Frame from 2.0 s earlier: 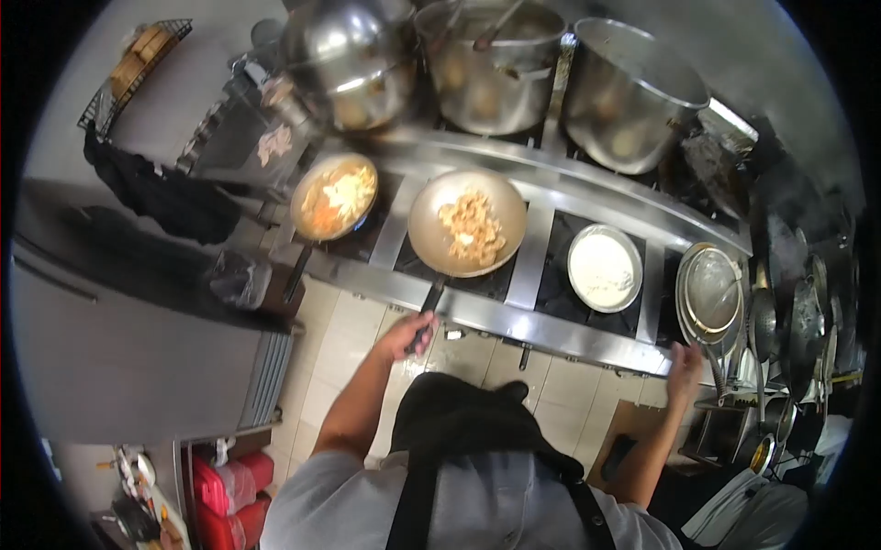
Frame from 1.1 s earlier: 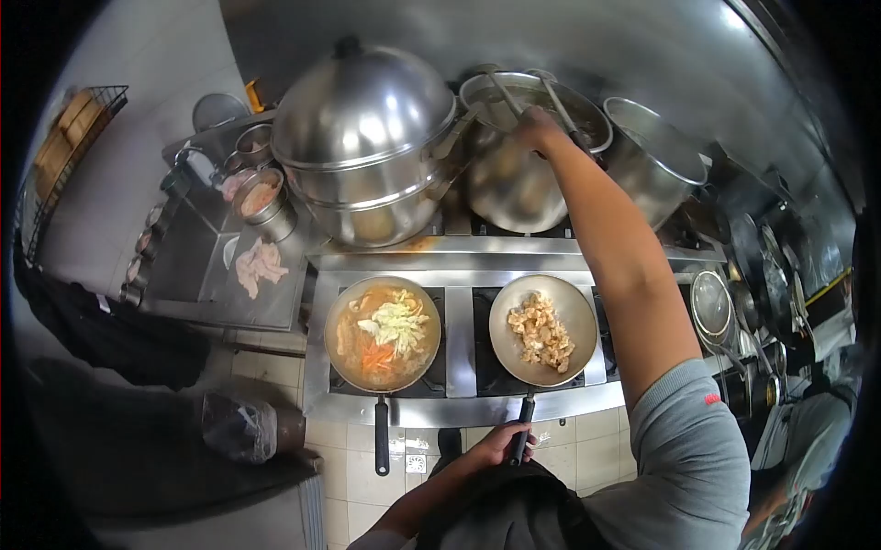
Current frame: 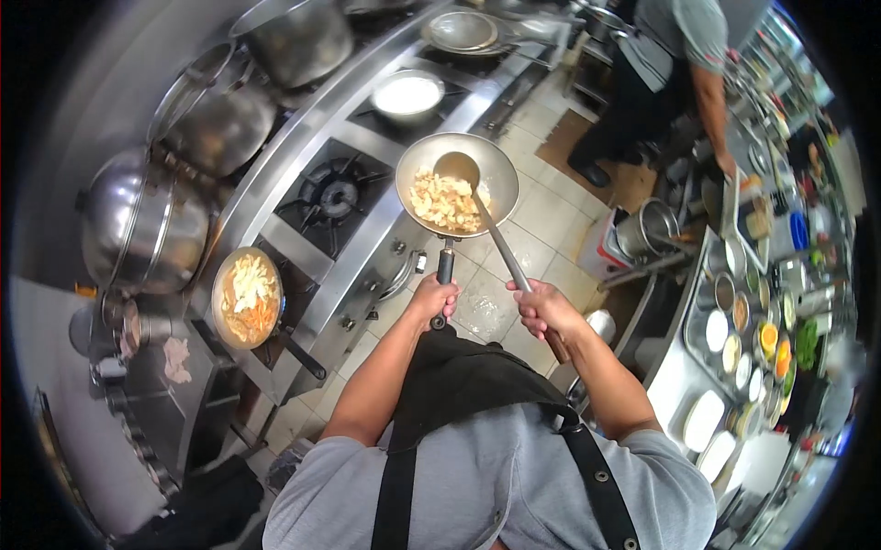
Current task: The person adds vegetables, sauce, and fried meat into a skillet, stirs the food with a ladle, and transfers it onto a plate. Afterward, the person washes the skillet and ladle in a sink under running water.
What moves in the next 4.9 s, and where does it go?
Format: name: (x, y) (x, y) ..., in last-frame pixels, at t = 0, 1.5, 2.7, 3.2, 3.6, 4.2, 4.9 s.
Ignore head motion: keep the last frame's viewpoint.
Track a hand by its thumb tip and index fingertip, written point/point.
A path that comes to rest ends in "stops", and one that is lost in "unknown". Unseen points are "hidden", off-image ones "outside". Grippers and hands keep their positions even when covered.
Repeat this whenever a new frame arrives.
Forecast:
silver skillet with black handle: (457, 186) (594, 305) (584, 330) (602, 320) (602, 324) (616, 319) (606, 323)
steel ladle with wooden grip: (489, 223) (592, 371) (577, 394) (605, 371) (591, 391) (606, 382) (602, 388)
left hand: (459, 286)/(452, 283) (531, 380)/(528, 373) (522, 396)/(521, 389) (539, 392)/(535, 385) (533, 393)/(533, 387) (546, 395)/(544, 389) (531, 393)/(531, 386)
right hand: (520, 292)/(512, 287) (572, 453)/(590, 433) (574, 442)/(566, 432) (582, 459)/(599, 439) (586, 436)/(578, 424) (578, 466)/(598, 446) (588, 442)/(582, 427)

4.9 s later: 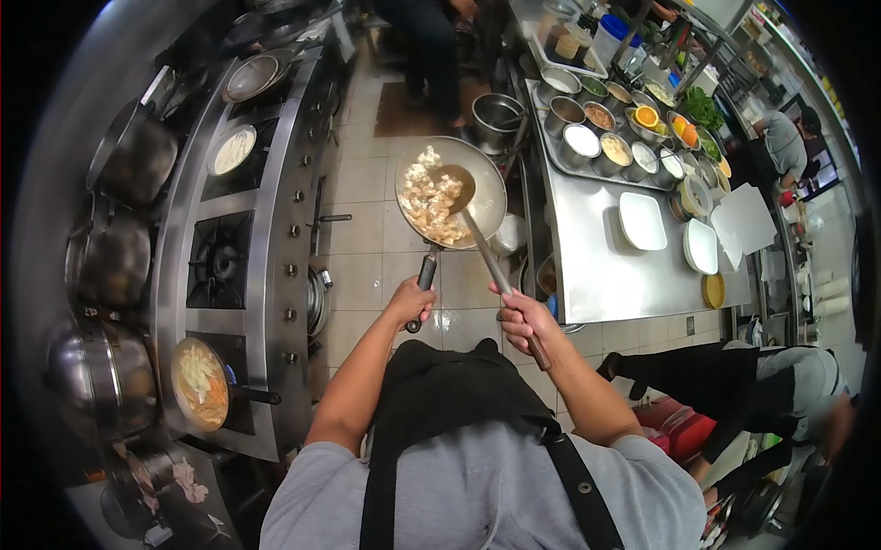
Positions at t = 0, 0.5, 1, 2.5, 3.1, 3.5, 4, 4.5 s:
silver skillet with black handle: (452, 192) (441, 188) (442, 208) (431, 198) (437, 184) (447, 175) (464, 182) (449, 170)
steel ladle with wooden grip: (478, 238) (485, 221) (465, 249) (494, 237) (472, 232) (501, 248) (494, 238) (484, 213)
left hand: (435, 293)/(431, 288) (425, 290)/(421, 285) (433, 300)/(428, 296) (432, 291)/(429, 288) (434, 280)/(429, 277) (438, 273)/(433, 277) (440, 283)/(436, 280) (433, 276)/(429, 271)
right hand: (508, 293)/(493, 285) (527, 284)/(523, 257) (497, 294)/(484, 288) (504, 298)/(505, 282) (510, 321)/(512, 290) (542, 330)/(542, 305) (496, 289)/(493, 286) (523, 305)/(527, 275)

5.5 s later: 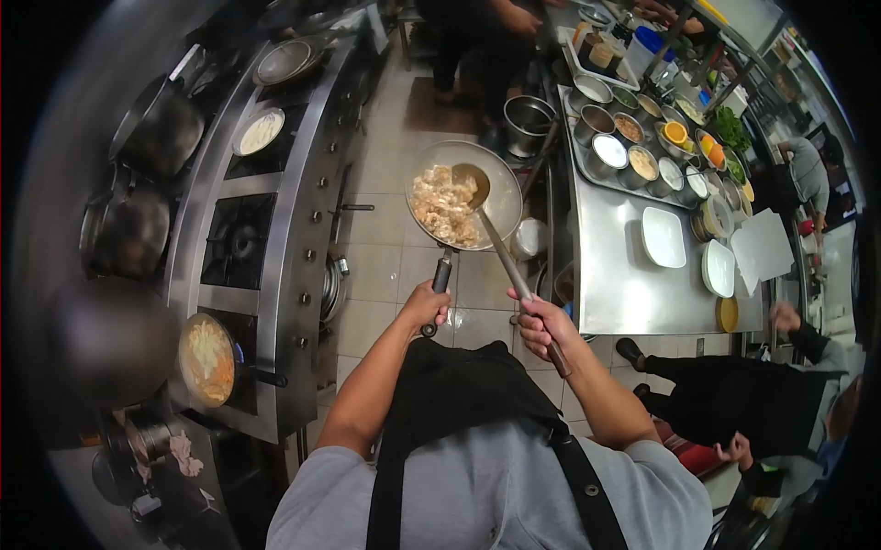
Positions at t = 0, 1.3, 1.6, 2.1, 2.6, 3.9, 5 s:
silver skillet with black handle: (464, 195) (494, 177) (486, 160) (479, 191) (508, 198) (594, 201) (525, 160)
steel ladle with wooden grip: (496, 241) (538, 218) (517, 205) (489, 238) (518, 245) (702, 283) (572, 208)
left hand: (450, 295)/(446, 293) (481, 283)/(477, 277) (456, 270)/(452, 262) (451, 276)/(446, 271) (473, 284)/(468, 279) (529, 303)/(526, 296) (473, 281)/(468, 273)
right hand: (526, 297)/(510, 290) (584, 310)/(585, 279) (568, 288)/(570, 260) (511, 288)/(496, 285) (550, 297)/(526, 291) (700, 356)/(688, 332) (591, 316)/(599, 291)

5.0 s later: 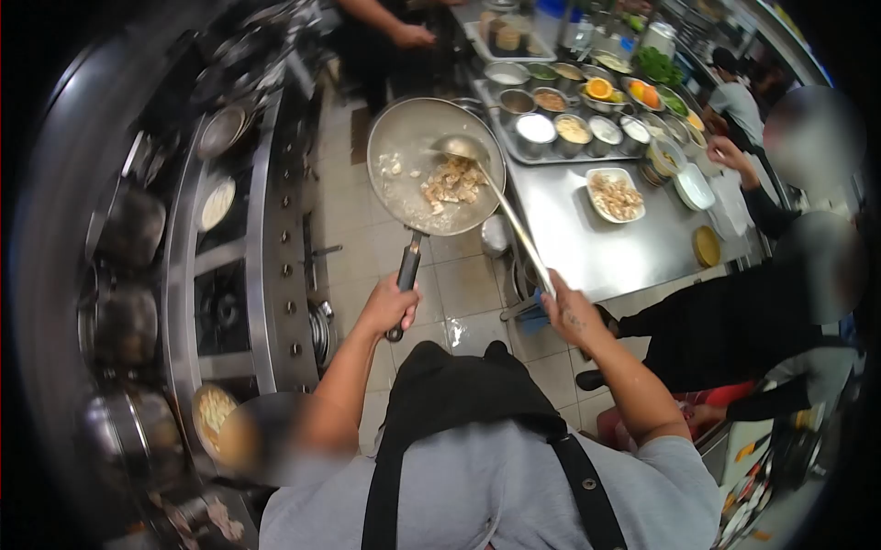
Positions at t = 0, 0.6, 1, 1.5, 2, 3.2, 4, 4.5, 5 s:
silver skillet with black handle: (436, 166) (388, 234) (422, 222) (461, 204) (461, 202) (433, 166) (370, 230) (360, 240) (380, 231)
steel ladle with wooden grip: (498, 197) (420, 282) (442, 277) (616, 244) (651, 235) (497, 230) (383, 284) (415, 261) (637, 244)
left hand: (419, 293)/(414, 287) (402, 328)/(397, 326) (415, 322)/(412, 319) (436, 310)/(433, 304) (428, 305)/(426, 301) (417, 294)/(412, 285) (378, 318)/(374, 315) (357, 340)/(354, 335) (375, 341)/(372, 335)
right hand: (546, 294)/(549, 268) (474, 318)/(452, 320) (509, 324)/(478, 320) (647, 327)/(624, 311) (637, 307)/(634, 297) (567, 315)/(564, 282) (420, 327)/(412, 329) (482, 324)/(449, 316) (627, 330)/(626, 315)

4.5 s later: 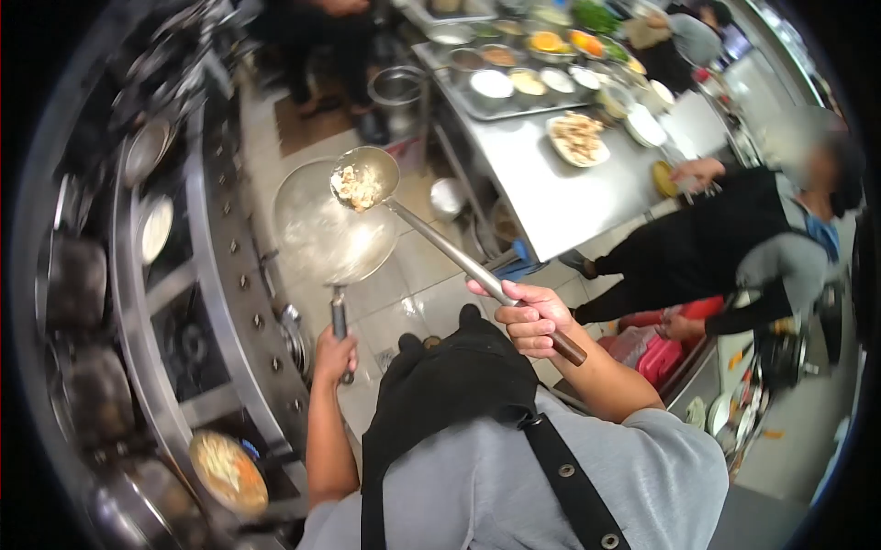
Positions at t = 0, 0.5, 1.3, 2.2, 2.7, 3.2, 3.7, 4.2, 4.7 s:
silver skillet with black handle: (335, 224) (344, 214) (350, 193) outside outside outside outside stops
steel ladle with wooden grip: (424, 230) (634, 179) (575, 179) (127, 466) outside outside outside outside outside
left hand: (354, 335)/(349, 332) (377, 331)/(372, 325) (437, 320)/(426, 317) outside outside outside outside outside outside
right hand: (511, 281)/(474, 281) (628, 262)/(621, 249) (598, 269)/(574, 243) (257, 480)/(233, 466) outside outside outside outside outside

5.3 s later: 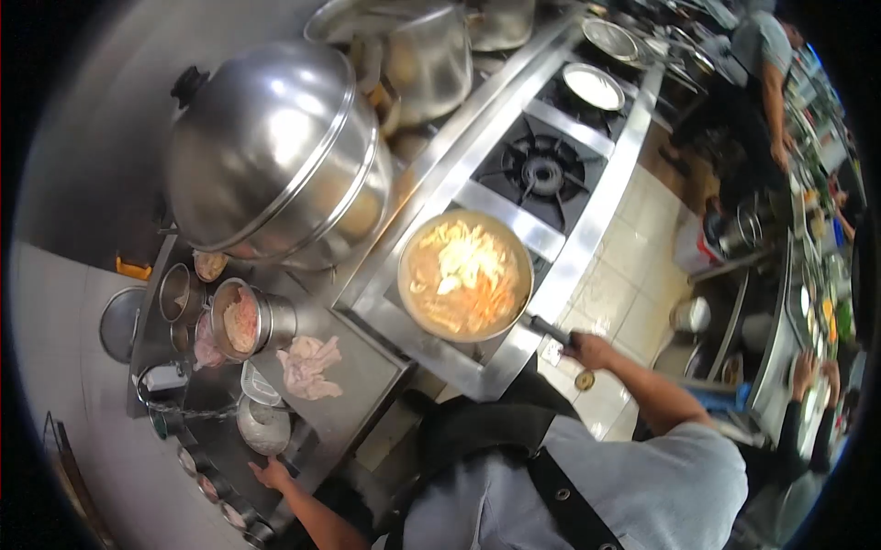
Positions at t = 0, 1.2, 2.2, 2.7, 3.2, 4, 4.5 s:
skillet of vegetables and sauce: (465, 275) (473, 269) (476, 285) (475, 285) (478, 283) (481, 284) (481, 291)
steel ladle with dark handle: hidden outside (561, 281) (576, 309) (560, 302) (576, 283) (573, 324)
left hand: (265, 455)/(253, 455) (543, 355)/(546, 352) (562, 340)/(565, 343) (561, 344)/(563, 345) (572, 358)/(572, 353) (577, 365)/(576, 360) (582, 371)/(578, 366)
right hand: (559, 349)/(573, 344) outside (640, 278)/(623, 259) (643, 315)/(631, 301) (623, 309)/(615, 303) (647, 296)/(633, 279) (645, 343)/(635, 334)

